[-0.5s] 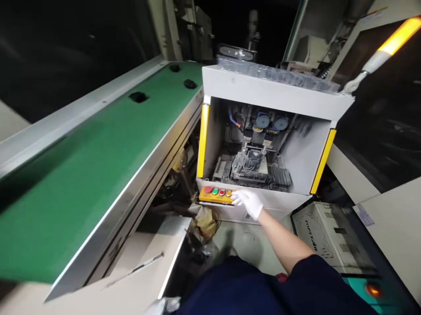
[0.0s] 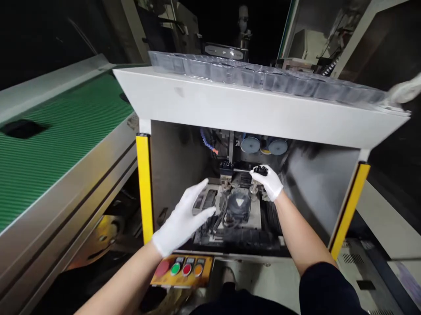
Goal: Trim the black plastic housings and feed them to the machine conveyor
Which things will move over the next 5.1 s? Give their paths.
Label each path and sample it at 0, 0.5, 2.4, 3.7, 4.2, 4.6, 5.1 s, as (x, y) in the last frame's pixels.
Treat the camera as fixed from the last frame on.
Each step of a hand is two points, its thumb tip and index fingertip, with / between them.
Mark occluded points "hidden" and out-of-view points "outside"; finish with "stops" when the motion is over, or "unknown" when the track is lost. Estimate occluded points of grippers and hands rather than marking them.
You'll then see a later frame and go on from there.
black plastic housing: (260, 172) (256, 159) hidden hidden hidden hidden hidden
black plastic housing: (22, 129) (22, 129) (22, 129) (13, 135) outside hidden hidden
left hand: (212, 207)/(206, 181) (238, 172)/(234, 171) unknown

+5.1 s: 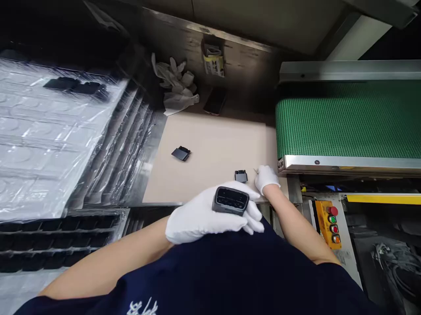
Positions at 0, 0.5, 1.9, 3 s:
black plastic housing: (230, 200) (258, 197) (256, 216) (254, 201)
slim metal utility knife: (257, 171) (281, 188) (304, 213) (299, 205)
left hand: (247, 224)/(260, 197) (274, 218)/(274, 201) (271, 241)/(269, 225) (269, 223)/(268, 213)
right hand: (260, 175)/(258, 174) (278, 188)/(276, 186) (275, 222)/(268, 207) (272, 210)/(261, 191)

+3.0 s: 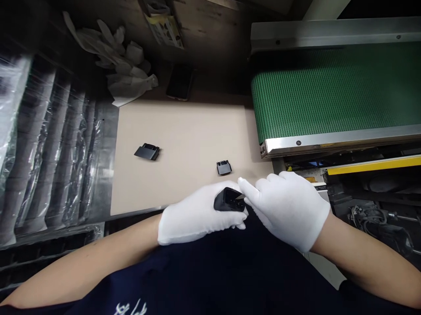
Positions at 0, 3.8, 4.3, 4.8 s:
black plastic housing: (230, 200) outside hidden hidden
black plastic housing: hidden outside (413, 118) (232, 189)
slim metal utility knife: (283, 191) hidden (246, 167) (244, 159)
left hand: (250, 219)/(250, 208) outside unknown
right hand: (255, 202)/(243, 183) outside unknown

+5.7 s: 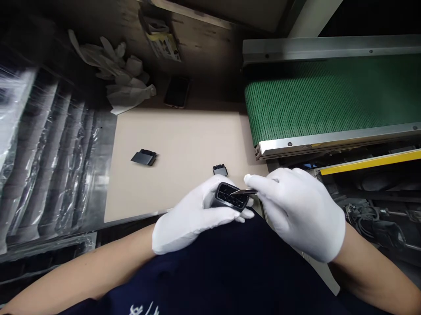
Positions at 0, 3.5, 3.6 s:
black plastic housing: (231, 198) outside outside
slim metal utility knife: (270, 190) (245, 169) (245, 169)
right hand: (264, 189)/(251, 186) outside (408, 242)/(420, 239)

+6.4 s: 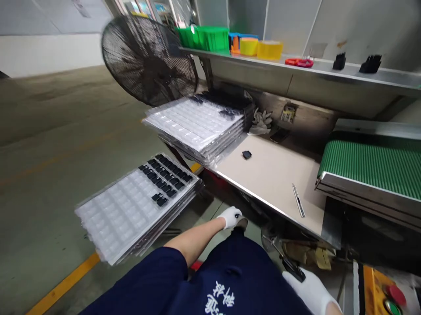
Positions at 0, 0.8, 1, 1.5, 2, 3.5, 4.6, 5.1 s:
black plastic housing: (237, 215) (231, 216) (235, 219) (230, 217) (225, 222) (279, 245) (291, 260) (288, 261)
black air blow gun with long nozzle: (291, 266) (279, 257) (280, 254) (273, 261) (274, 254) (319, 261) (324, 265) (315, 247)
left hand: (245, 220)/(243, 218) (237, 216)/(236, 215) (239, 218)/(238, 215) (236, 214)/(235, 213) (232, 222)/(232, 215) (277, 251)/(288, 241) (288, 266)/(300, 258) (290, 268)/(293, 252)
right hand: (285, 275)/(285, 283) (275, 265)/(279, 272) (276, 263)/(280, 270) (269, 269)/(273, 275) (269, 264)/(272, 269) (298, 260)/(296, 261) (302, 263)/(301, 261) (298, 250)/(299, 255)

